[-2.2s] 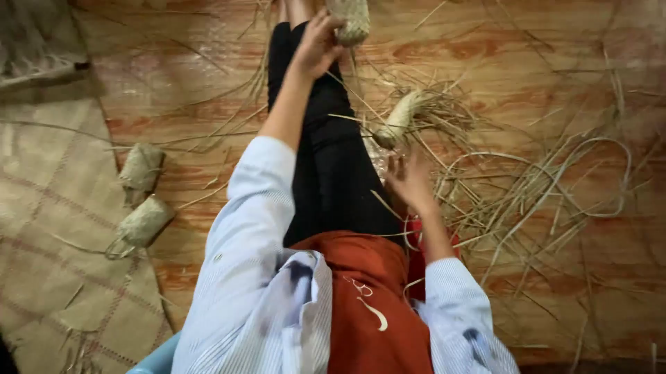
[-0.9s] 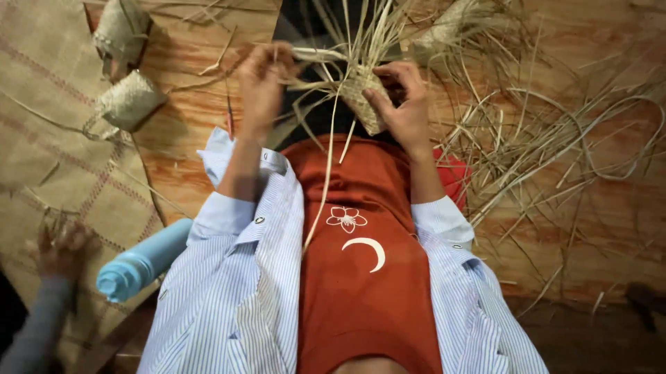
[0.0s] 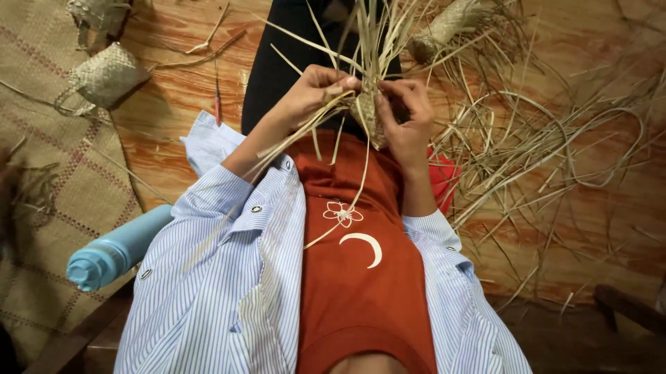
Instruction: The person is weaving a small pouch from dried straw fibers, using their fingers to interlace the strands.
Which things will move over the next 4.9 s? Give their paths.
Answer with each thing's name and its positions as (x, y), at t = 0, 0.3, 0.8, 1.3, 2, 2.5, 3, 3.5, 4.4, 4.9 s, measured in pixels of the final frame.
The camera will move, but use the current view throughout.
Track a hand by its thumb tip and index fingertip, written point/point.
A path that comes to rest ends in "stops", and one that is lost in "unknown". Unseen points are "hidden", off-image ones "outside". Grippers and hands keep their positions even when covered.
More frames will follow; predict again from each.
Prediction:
left hand: (352, 84)/(360, 90) (356, 94)/(362, 100) (362, 115)/(369, 99) (365, 114)/(375, 103) (367, 110)/(372, 100) (375, 114)/(379, 101) (373, 112)/(373, 102) (374, 98)/(372, 107) (370, 107)/(373, 104) (369, 112)/(375, 106)
right hand: (375, 98)/(380, 84) (360, 109)/(374, 90) (362, 108)/(373, 93) (356, 127)/(372, 98) (373, 113)/(380, 98) (383, 105)/(389, 105) (372, 113)/(381, 97) (373, 127)/(374, 119) (373, 122)/(379, 122) (380, 122)/(384, 119)

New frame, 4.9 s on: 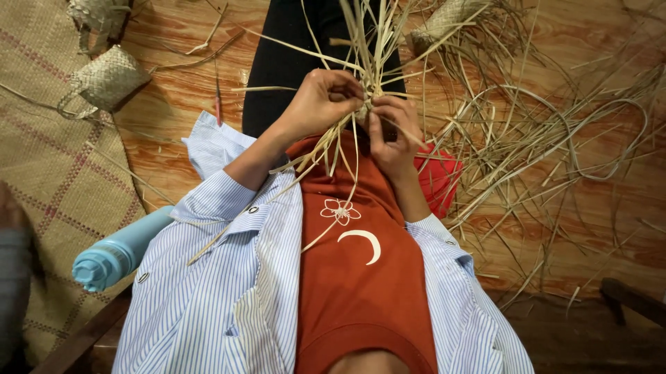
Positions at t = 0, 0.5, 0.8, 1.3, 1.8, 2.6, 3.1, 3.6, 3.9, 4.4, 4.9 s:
left hand: (359, 105)/(365, 98) (356, 108)/(368, 112) (358, 106)/(367, 96) (362, 106)/(364, 91) (366, 110)/(365, 88) (360, 105)/(358, 98) (354, 102)/(351, 98) (373, 113)/(372, 108) (363, 105)/(373, 99) stops
right hand: (371, 114)/(375, 111) (365, 109)/(373, 102) (358, 120)/(363, 114) (361, 119)/(363, 112) (374, 94)/(375, 88) (370, 87)/(376, 91) (350, 115)/(349, 116) (369, 116)/(379, 109) (376, 112)/(383, 99) (379, 104)/(383, 94) (376, 106)/(379, 88)

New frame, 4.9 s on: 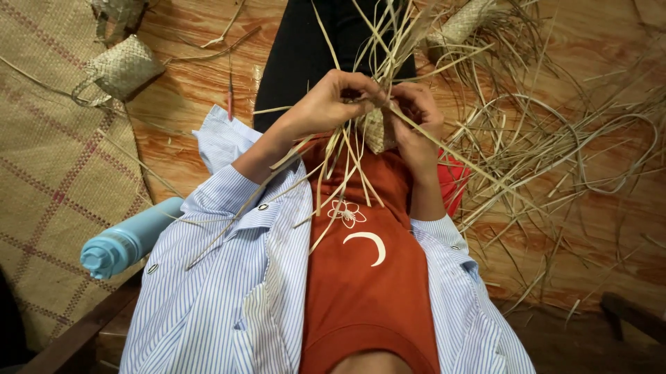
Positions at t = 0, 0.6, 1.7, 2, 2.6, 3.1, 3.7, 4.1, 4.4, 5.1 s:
partly woven straw pouch with loose strands: (377, 125) (374, 123) (377, 121) (376, 122) (376, 126) (383, 115) stops
left hand: (370, 109)/(383, 101) (374, 107)/(381, 105) (379, 110)/(382, 101) (379, 107)/(381, 102) (381, 106)/(379, 105) (387, 116)/(378, 101) (381, 100)/(377, 103) (385, 105)/(379, 105) (385, 108)/(388, 105) (378, 104)/(376, 97)
right hand: (386, 108)/(390, 91) (379, 111)/(387, 104) (381, 122)/(402, 102) (383, 124)/(407, 103) (385, 119)/(390, 117) (398, 99)/(399, 81) (369, 115)/(395, 89) (392, 113)/(398, 107) (390, 96)/(396, 92) (377, 122)/(379, 115)

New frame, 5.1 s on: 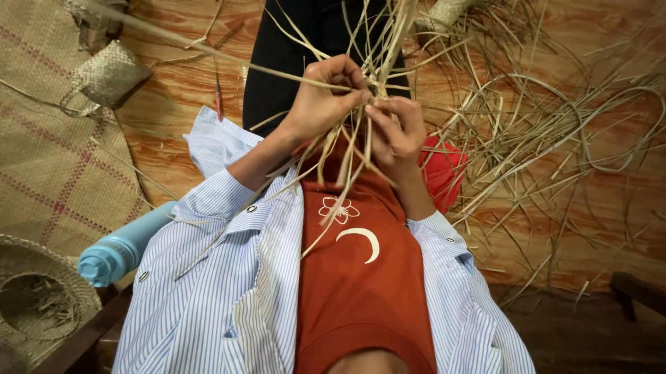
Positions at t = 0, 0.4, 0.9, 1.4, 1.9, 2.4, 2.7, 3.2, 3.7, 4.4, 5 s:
right hand: (366, 114)/(367, 106) (366, 125)/(375, 104) (379, 101)/(379, 98) (383, 95)/(389, 86) (370, 99)/(370, 89) (367, 101)/(371, 85) (372, 96)/(377, 88) (372, 114)/(381, 96) (365, 152)/(355, 146) (373, 96)/(375, 84) (376, 76)/(378, 78)

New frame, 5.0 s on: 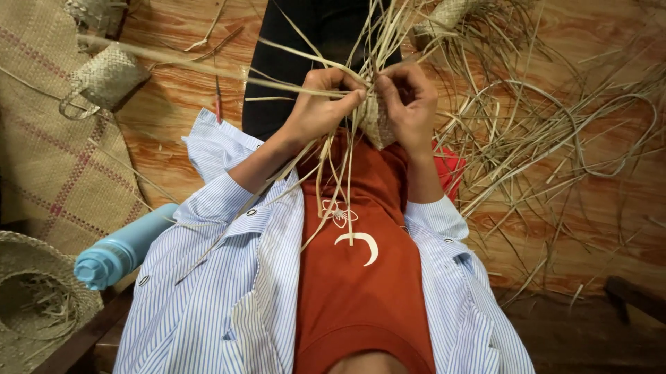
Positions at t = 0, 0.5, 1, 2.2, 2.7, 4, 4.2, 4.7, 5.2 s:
left hand: (361, 94)/(365, 94) (365, 96)/(365, 93) (357, 96)/(355, 78) (360, 98)/(363, 71) (361, 93)/(361, 67) (362, 100)/(357, 67) (374, 103)/(372, 84) (377, 110)/(379, 96) (379, 112)/(382, 91)
right hand: (377, 78)/(379, 79) (364, 121)/(360, 112) (364, 111)/(364, 102) (375, 101)/(379, 88) (371, 98)/(371, 83) (380, 105)/(382, 86) (377, 102)/(374, 87) (383, 106)/(386, 99) (378, 100)/(387, 90)

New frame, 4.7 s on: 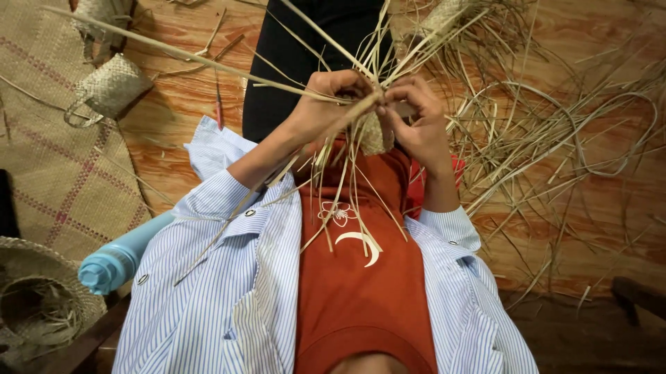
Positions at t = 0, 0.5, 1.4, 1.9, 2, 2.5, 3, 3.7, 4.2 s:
partly woven straw pouch with loose strands: (373, 126) (375, 126) (383, 135) (378, 133) (377, 134) (376, 134) (370, 130) (371, 129) (375, 122)
left hand: (375, 111)/(377, 98) (377, 113)/(379, 92) (381, 113)/(374, 111) (365, 102)/(369, 101) (363, 102)/(371, 100) (371, 109)/(375, 106) (369, 102)/(376, 97) (367, 100)/(372, 99) (365, 108)/(364, 102)
right hand: (382, 107)/(383, 100) (376, 101)/(385, 91) (376, 112)/(373, 94) (374, 96)/(376, 94) (373, 96)/(374, 95) (405, 81)/(399, 82) (376, 103)/(382, 97) (369, 106)/(374, 105) (361, 115)/(367, 115)

